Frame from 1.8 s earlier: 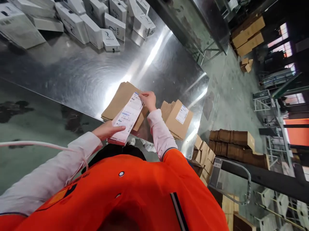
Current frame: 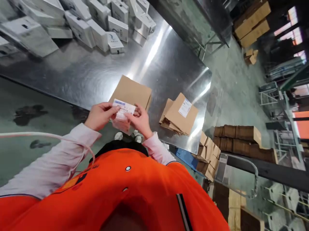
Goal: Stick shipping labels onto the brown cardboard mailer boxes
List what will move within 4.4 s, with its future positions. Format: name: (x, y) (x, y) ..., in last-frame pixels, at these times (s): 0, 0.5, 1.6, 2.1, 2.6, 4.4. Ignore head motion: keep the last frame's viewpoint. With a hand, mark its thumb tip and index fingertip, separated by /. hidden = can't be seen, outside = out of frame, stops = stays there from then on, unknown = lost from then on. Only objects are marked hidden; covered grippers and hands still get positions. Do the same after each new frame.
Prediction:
strip of white shipping labels: (123, 116) (126, 113) hidden (137, 109) (125, 116) (126, 100)
flat brown cardboard mailer: (131, 98) (131, 98) (139, 95) (185, 114) (185, 114) hidden
flat brown cardboard mailer: hidden hidden hidden (126, 97) (126, 97) (184, 114)
left hand: (120, 109)/(118, 109) (128, 119)/(128, 116) unknown
right hand: (120, 114)/(125, 109) (136, 89)/(137, 89) (146, 107)/(152, 104) (141, 113)/(144, 108) (128, 103)/(128, 103) (164, 115)/(168, 112)

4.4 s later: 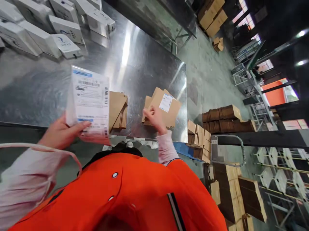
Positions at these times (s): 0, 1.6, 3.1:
strip of white shipping labels: (91, 106) (94, 119) (80, 101)
flat brown cardboard mailer: (115, 109) (115, 109) (165, 107)
left hand: (97, 126)/(93, 117) (91, 128)/(92, 126) (85, 112)/(84, 112)
right hand: (143, 113)/(147, 109) (110, 96)/(113, 97) (146, 108)/(154, 103)

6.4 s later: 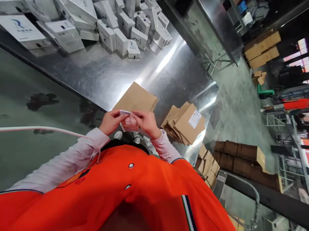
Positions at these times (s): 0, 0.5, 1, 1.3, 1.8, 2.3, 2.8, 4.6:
strip of white shipping labels: (128, 120) (134, 115) (128, 118) (116, 113) (121, 112) (128, 112) (130, 117) (129, 100)
flat brown cardboard mailer: (136, 103) (136, 103) (136, 103) (136, 103) (147, 95) (188, 123) (188, 123) hidden
left hand: (131, 116)/(128, 116) (134, 124)/(132, 122) (127, 128)/(125, 128) (116, 119)/(114, 121) unknown
right hand: (130, 115)/(128, 113) (143, 98)/(144, 98) (144, 91)/(147, 90) (126, 106)/(129, 98) (156, 111)/(162, 108) (136, 117)/(143, 109) (134, 108)/(132, 109) unknown

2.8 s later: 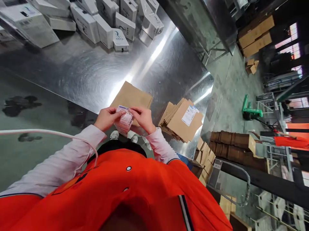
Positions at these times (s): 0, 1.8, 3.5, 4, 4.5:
strip of white shipping labels: (125, 120) (121, 102) hidden hidden (130, 118)
flat brown cardboard mailer: (131, 102) hidden (190, 123) (190, 123) hidden
flat brown cardboard mailer: hidden (133, 107) (133, 107) (177, 105) (191, 124)
left hand: (129, 113)/(124, 114) (121, 108)/(117, 109) unknown

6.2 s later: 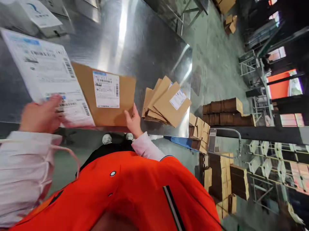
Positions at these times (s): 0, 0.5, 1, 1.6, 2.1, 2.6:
strip of white shipping labels: (108, 125) (112, 114) (101, 125) (102, 119) (91, 112) (74, 101)
flat brown cardboard mailer: (104, 95) (173, 101) (173, 101) (173, 101) (173, 101) hidden
flat brown cardboard mailer: hidden (94, 103) (94, 103) (94, 103) (102, 103) (177, 92)
right hand: (127, 110)/(133, 102) (121, 117)/(126, 110) (101, 116)/(100, 116) (110, 88)/(113, 87) (109, 114)/(111, 107) (183, 103)/(191, 99)

